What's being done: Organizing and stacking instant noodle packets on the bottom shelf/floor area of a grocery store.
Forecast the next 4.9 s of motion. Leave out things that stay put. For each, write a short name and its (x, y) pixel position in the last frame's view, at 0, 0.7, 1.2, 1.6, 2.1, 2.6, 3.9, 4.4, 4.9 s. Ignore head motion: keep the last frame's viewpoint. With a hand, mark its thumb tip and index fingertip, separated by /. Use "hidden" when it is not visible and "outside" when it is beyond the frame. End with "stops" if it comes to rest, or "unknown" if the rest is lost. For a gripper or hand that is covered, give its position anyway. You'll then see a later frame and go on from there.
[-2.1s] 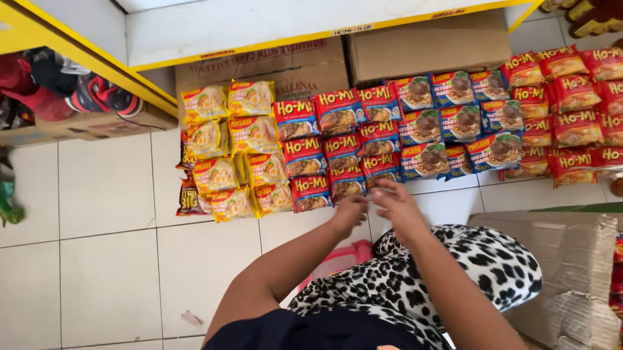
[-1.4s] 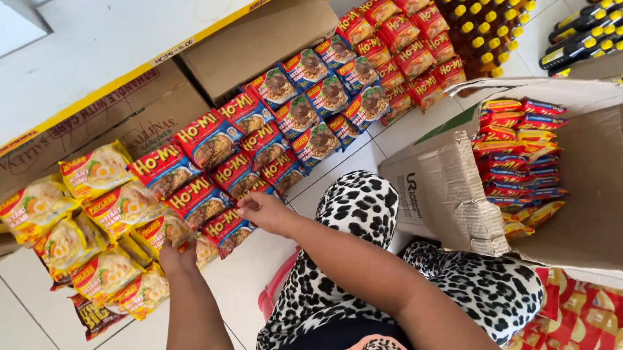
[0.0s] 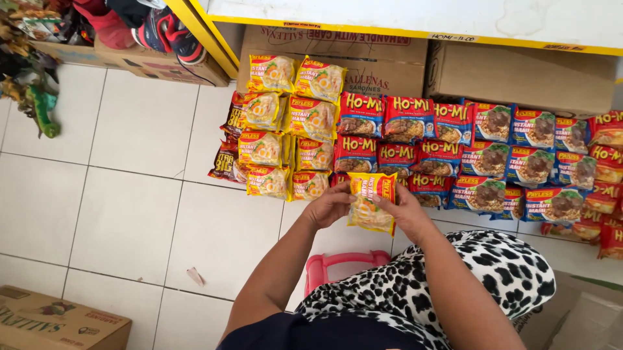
yellow Payless noodle packet: (372, 201) (378, 193) (383, 195) (394, 203) (428, 210) (434, 195) outside hidden outside
yellow Payless noodle packet: (310, 185) (310, 185) (314, 189) (324, 179) (389, 174) (408, 163) outside outside outside
left hand: (351, 197)/(361, 184) (307, 194)/(311, 195) (310, 190)/(299, 193) (317, 175)/(310, 166) (394, 192)/(386, 168) (369, 169)/(382, 158) (596, 245)/outside outside outside
right hand: (375, 198)/(378, 184) (384, 197)/(387, 186) (386, 196)/(390, 184) (391, 196)/(391, 181) (397, 197)/(411, 180) (402, 209)/(417, 168) (616, 277)/outside outside outside

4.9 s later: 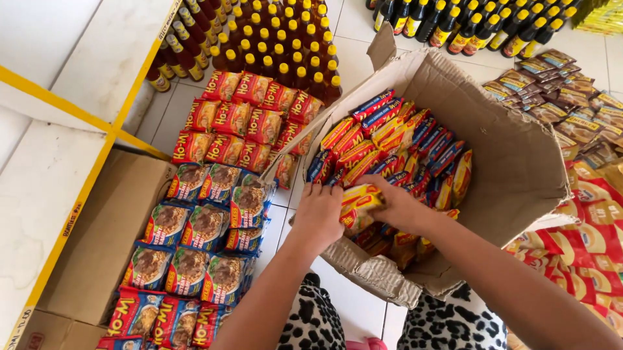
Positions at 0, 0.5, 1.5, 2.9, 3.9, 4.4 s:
left hand: (338, 219)/(337, 192) (341, 212)/(331, 201) (339, 211)/(334, 203) outside outside outside
right hand: (369, 214)/(358, 185) (353, 209)/(338, 187) (363, 239)/(349, 214) outside outside outside

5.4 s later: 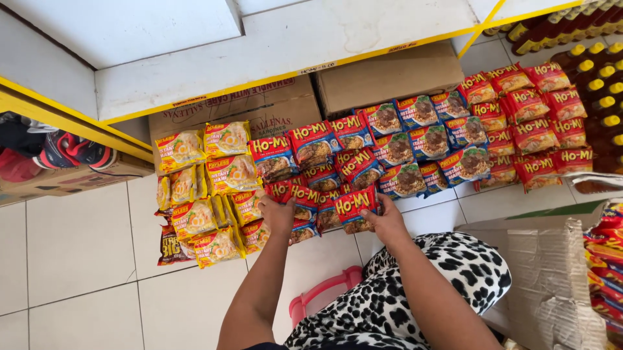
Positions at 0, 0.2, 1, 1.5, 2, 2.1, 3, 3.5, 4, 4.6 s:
red and blue Ho-Mi noodle packet: (356, 210) (356, 208) (356, 203) (398, 216) outside outside outside outside outside hidden
red and blue Ho-Mi noodle packet: (282, 192) (283, 189) (346, 185) (389, 191) (572, 226) outside outside outside outside hidden
left hand: (293, 198)/(268, 196) (295, 202)/(274, 204) (360, 228)/(336, 185) (395, 240)/(374, 183) (596, 259)/outside outside outside outside outside outside
right hand: (362, 210)/(373, 195) (362, 211)/(372, 201) (371, 206)/(373, 184) (419, 219)/(403, 197) outside outside outside outside outside outside

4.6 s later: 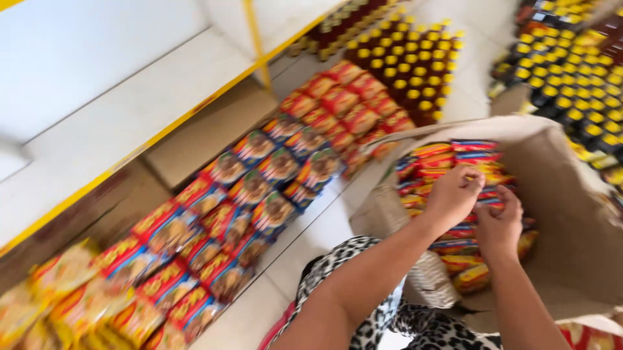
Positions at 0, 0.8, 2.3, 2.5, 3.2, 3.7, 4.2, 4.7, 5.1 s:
red and blue Ho-Mi noodle packet: (164, 290) (164, 290) (182, 298) (178, 300) (203, 292) (217, 284) (216, 291) (216, 300) (200, 317)
red and blue Ho-Mi noodle packet: (203, 322) (203, 322) (203, 322) (203, 322) (203, 322) (206, 315) (207, 314) (197, 295) (192, 296)
left hand: (480, 181)/(475, 178) (245, 293)/(245, 292) (190, 302)/(175, 300) (187, 303)/(175, 299) (207, 300)/(203, 282) (193, 316)/(175, 327) (205, 320)/(207, 319) (206, 316)/(203, 295) (205, 333)/(187, 292)
right hand: (476, 208)/(497, 192) (235, 291)/(234, 276) (245, 267)/(247, 263) (246, 267)/(248, 265) (233, 278)/(238, 256) (235, 277)/(235, 257) (234, 285)/(232, 267) (228, 295)/(230, 266) (224, 306)/(224, 269)

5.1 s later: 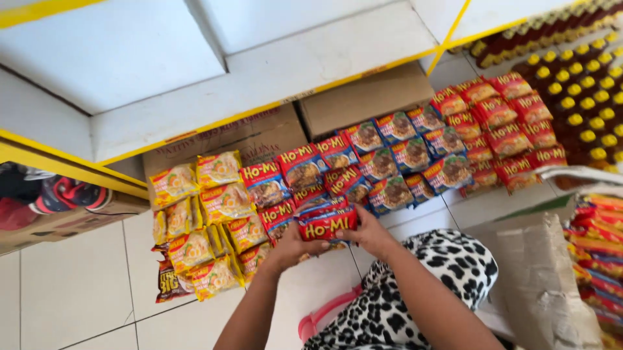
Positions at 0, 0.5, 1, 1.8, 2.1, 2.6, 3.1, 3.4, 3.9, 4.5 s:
red and blue Ho-Mi noodle packet: (328, 227) (413, 214) outside outside (615, 296) (606, 300) (613, 317) (600, 307) (614, 316) hidden
red and blue Ho-Mi noodle packet: (322, 210) (420, 192) outside outside outside (610, 283) hidden hidden hidden hidden
left hand: (321, 244)/(314, 206) (399, 233)/(405, 180) outside (605, 270)/(619, 259) (587, 285)/(584, 274) (586, 280)/(575, 272) (571, 293)/(566, 286) (570, 298)/(567, 296) (564, 295)/(561, 292) (590, 249)/(595, 242)
right hand: (336, 234)/(342, 207) (420, 231)/(442, 189) outside outside (595, 309)/outside (611, 338)/(614, 314) (621, 335)/outside (600, 329)/(613, 305) outside (604, 255)/outside

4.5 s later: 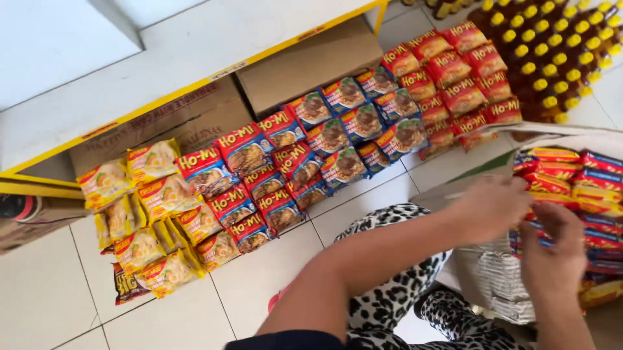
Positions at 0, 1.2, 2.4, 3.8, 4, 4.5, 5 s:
yellow Payless noodle packet: (169, 272) (141, 289) (126, 287) (75, 316) (68, 317) (80, 316) (129, 283)
yellow Payless noodle packet: hidden hidden (173, 275) (173, 275) (167, 273) (182, 266) (211, 226)
left hand: (508, 215)/(513, 207) (158, 284)/(166, 291) (246, 247)/(247, 241) (156, 296)/(158, 304) (148, 287)/(155, 288) (167, 285)/(162, 284) (192, 261)/(185, 237)
right hand: (517, 223)/(537, 206) (206, 253)/(207, 246) (226, 228)/(228, 209) (212, 239)/(215, 216) (211, 243)/(215, 220) (213, 253)/(209, 234) (218, 243)/(217, 222)

